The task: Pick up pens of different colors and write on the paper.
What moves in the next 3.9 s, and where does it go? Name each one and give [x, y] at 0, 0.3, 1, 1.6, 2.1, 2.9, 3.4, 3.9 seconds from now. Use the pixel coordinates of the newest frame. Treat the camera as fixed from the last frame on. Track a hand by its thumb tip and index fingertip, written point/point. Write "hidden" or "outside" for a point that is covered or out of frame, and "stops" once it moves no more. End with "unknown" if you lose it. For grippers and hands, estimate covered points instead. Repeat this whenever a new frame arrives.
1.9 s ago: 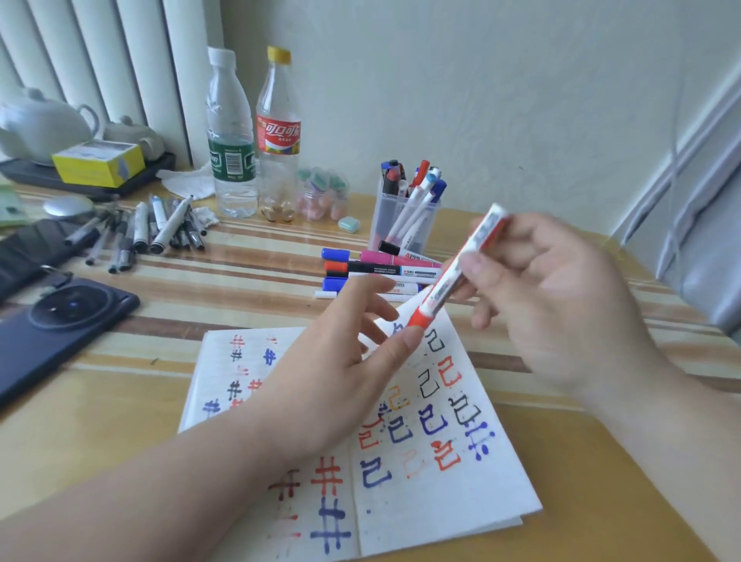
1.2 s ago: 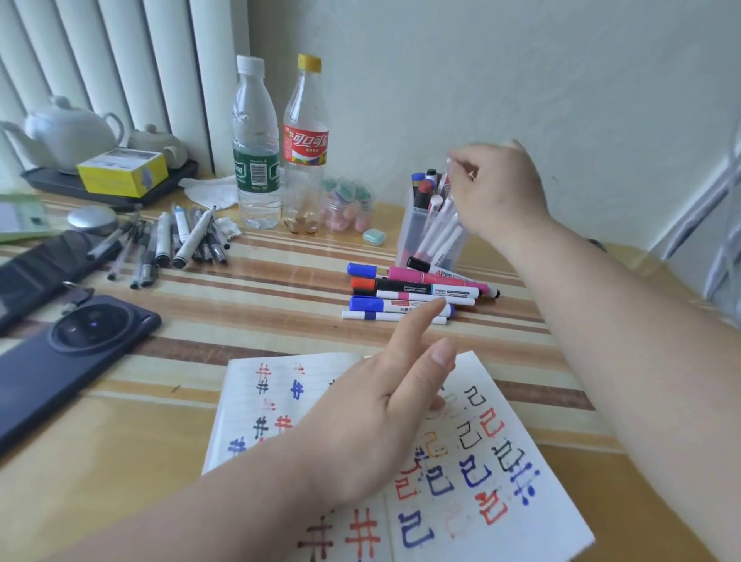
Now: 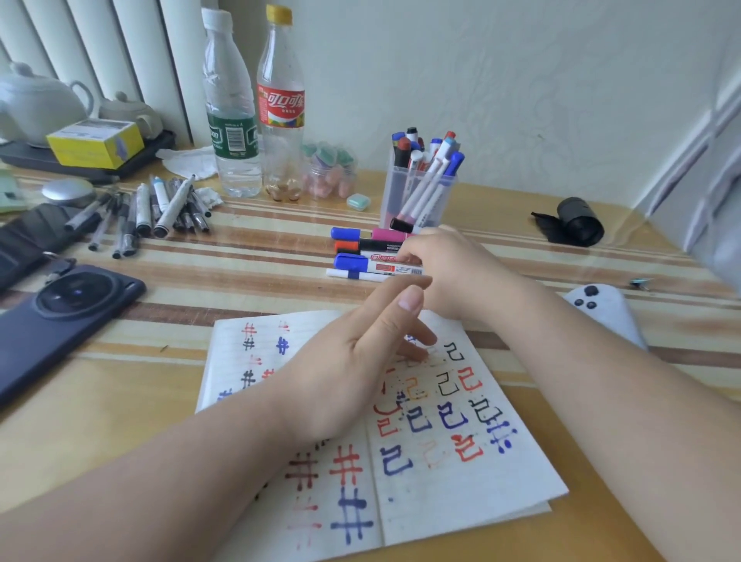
blue marker with white and gold barrel: [382, 267] [415, 257] [464, 314] [483, 315] [574, 253] [474, 430] [469, 431] [481, 429]
blue marker cap: [351, 263] [374, 259] [402, 357] [396, 369] [388, 383] [391, 367] stops
left hand: [420, 283]/[442, 273] [416, 300]/[444, 302] [426, 340]/[428, 345] [458, 334]/[446, 341] [412, 270]/[443, 321] [453, 319]/[442, 333] [393, 354]/[421, 336] [397, 362]/[424, 342]
right hand: [414, 276]/[395, 256] [421, 257]/[419, 252] [428, 313]/[434, 325] [450, 302]/[459, 345] [598, 235]/[581, 236] [421, 483]/[432, 474] [403, 459]/[423, 477] [419, 463]/[435, 460]

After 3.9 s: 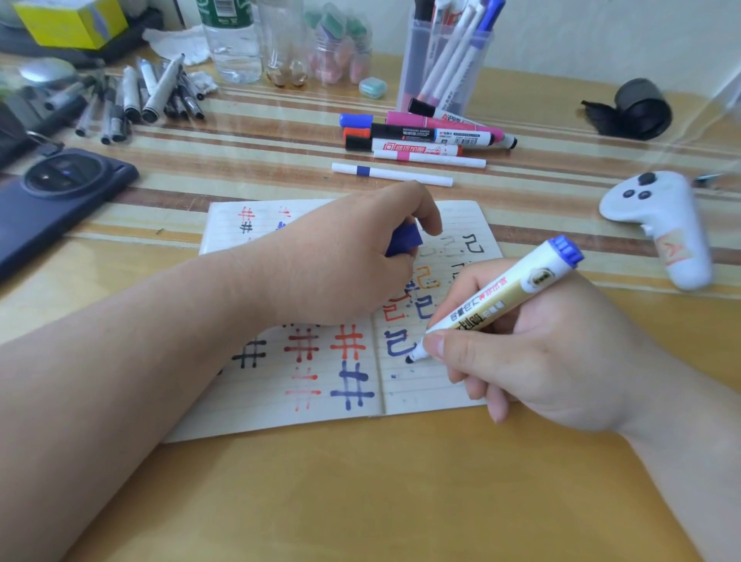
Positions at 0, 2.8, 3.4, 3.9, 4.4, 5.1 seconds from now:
blue marker with white and gold barrel: [498, 299] hidden hidden [577, 227] [570, 224] [538, 233]
blue marker cap: [403, 239] [406, 248] [407, 249] [409, 244] [422, 254] [434, 257]
left hand: [408, 247]/[440, 223] [415, 259]/[442, 242] [415, 264]/[442, 247] [435, 257]/[465, 201] [453, 279]/[482, 198] [462, 216]/[448, 250]

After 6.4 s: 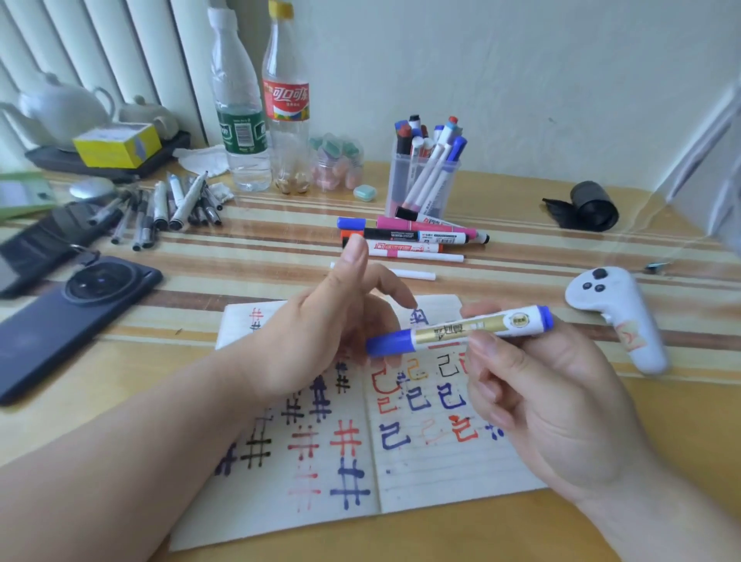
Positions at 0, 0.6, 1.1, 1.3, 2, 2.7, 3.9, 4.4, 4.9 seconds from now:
blue marker with white and gold barrel: [461, 331] [434, 266] [452, 73] [435, 113] [428, 131] hidden hidden hidden hidden
blue marker cap: [389, 344] [399, 317] [437, 114] hidden hidden hidden hidden hidden hidden
black marker with white barrel: [437, 222] [437, 222] [437, 222] [437, 222] [437, 222] [437, 222] [432, 225] [431, 229] [477, 286]
black marker cap: [406, 213] [406, 213] [406, 213] [406, 213] [406, 213] [406, 213] [403, 220] [402, 225] [533, 256]
left hand: [368, 237]/[411, 314] [395, 248]/[419, 331] [366, 222]/[413, 297] [370, 228]/[413, 290] [402, 259]/[427, 319] [415, 272]/[425, 324] [396, 322]/[338, 289] [424, 392]/[431, 360] [443, 338]/[425, 296]
right hand: [470, 342]/[459, 334] [436, 249]/[439, 225] [466, 43]/[463, 13] [448, 70]/[442, 48] [436, 107]/[424, 84] [397, 138]/[423, 100] [473, 226]/[447, 213] [468, 229]/[449, 218] [449, 308]/[431, 302]

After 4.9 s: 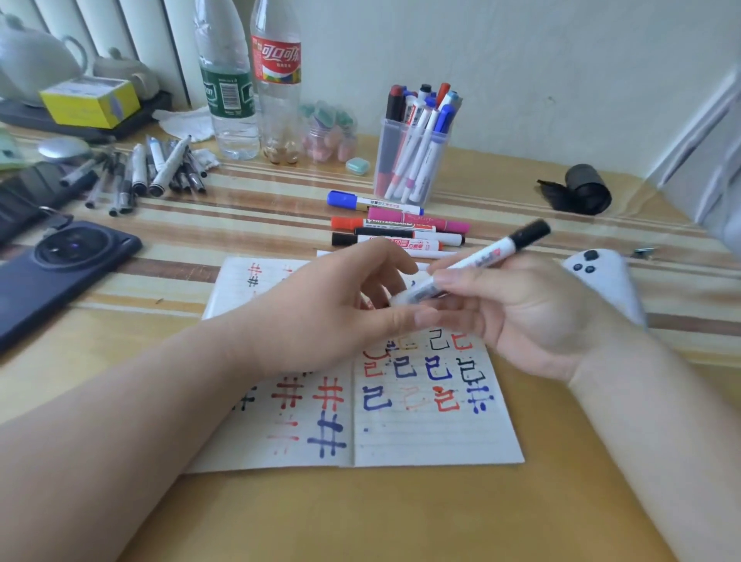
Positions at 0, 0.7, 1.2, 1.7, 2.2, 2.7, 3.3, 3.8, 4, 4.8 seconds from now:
black marker with white barrel: [472, 262] [437, 268] [496, 247] [481, 322] [441, 384] [432, 395] [432, 391] [425, 394] [432, 390] [436, 389]
black marker cap: [530, 233] [375, 266] [373, 288] [371, 305] [369, 319] [368, 334] stops
left hand: [435, 314]/[418, 272] [411, 282]/[407, 282] [433, 285]/[433, 283] [398, 284]/[426, 279] [370, 316]/[412, 295] [379, 328]/[418, 313] [383, 325]/[414, 327] stops
right hand: [443, 284]/[425, 277] [507, 274]/[446, 242] [453, 248]/[448, 288] [456, 289]/[464, 309] [404, 400]/[402, 396] [395, 411]/[396, 411] [380, 406]/[394, 412] [391, 411]/[392, 411] [397, 405]/[398, 408] [385, 409]/[404, 421]

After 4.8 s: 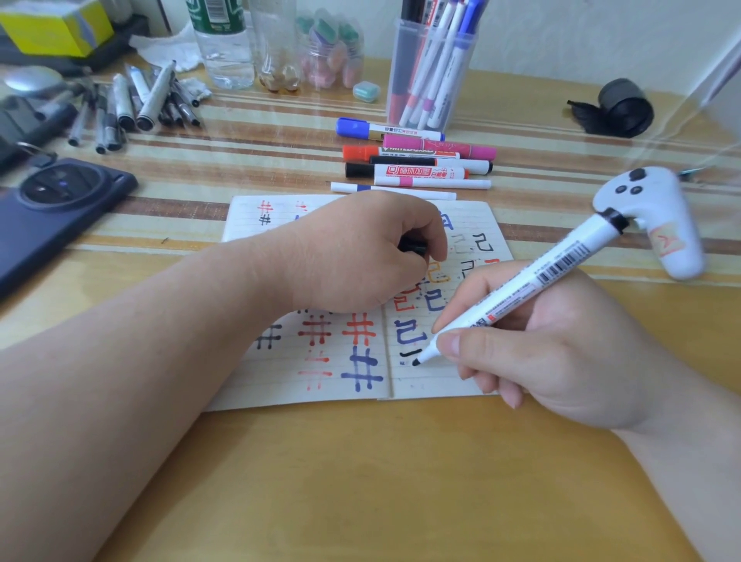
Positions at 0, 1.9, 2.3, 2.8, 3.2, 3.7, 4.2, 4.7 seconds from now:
black marker with white barrel: [521, 287] hidden hidden hidden [582, 241] [574, 247] [562, 246] [503, 255]
black marker cap: [413, 245] [414, 243] [412, 243] [410, 240] [416, 251] [417, 272] [425, 244] hidden
left hand: [413, 254]/[450, 256] [415, 253]/[448, 256] [413, 256]/[448, 259] [410, 255]/[454, 252] [426, 268]/[456, 229] [433, 282]/[475, 240] [478, 266]/[441, 229] [452, 231]/[417, 237]

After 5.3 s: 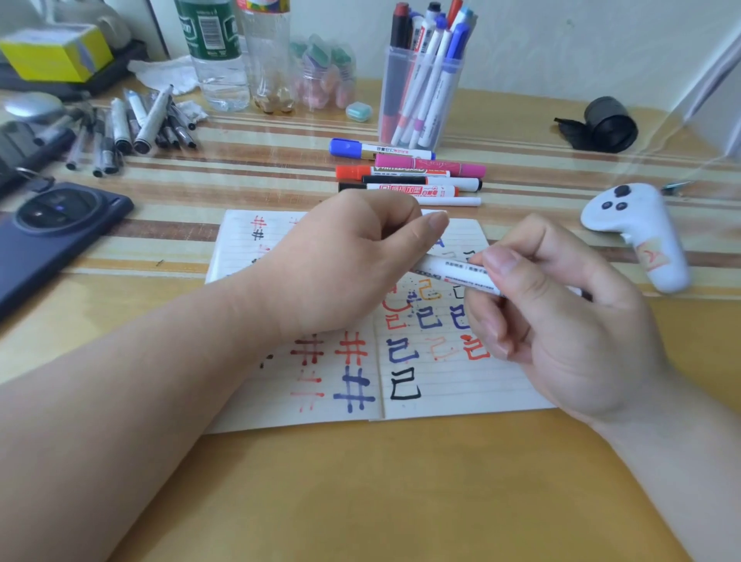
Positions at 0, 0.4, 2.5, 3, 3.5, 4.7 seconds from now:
black marker with white barrel: [475, 276] [510, 239] outside hidden hidden [477, 148]
left hand: [441, 211]/[392, 265] [453, 213]/[414, 263] unknown
right hand: [492, 251]/[494, 280] [509, 233]/[483, 228] unknown

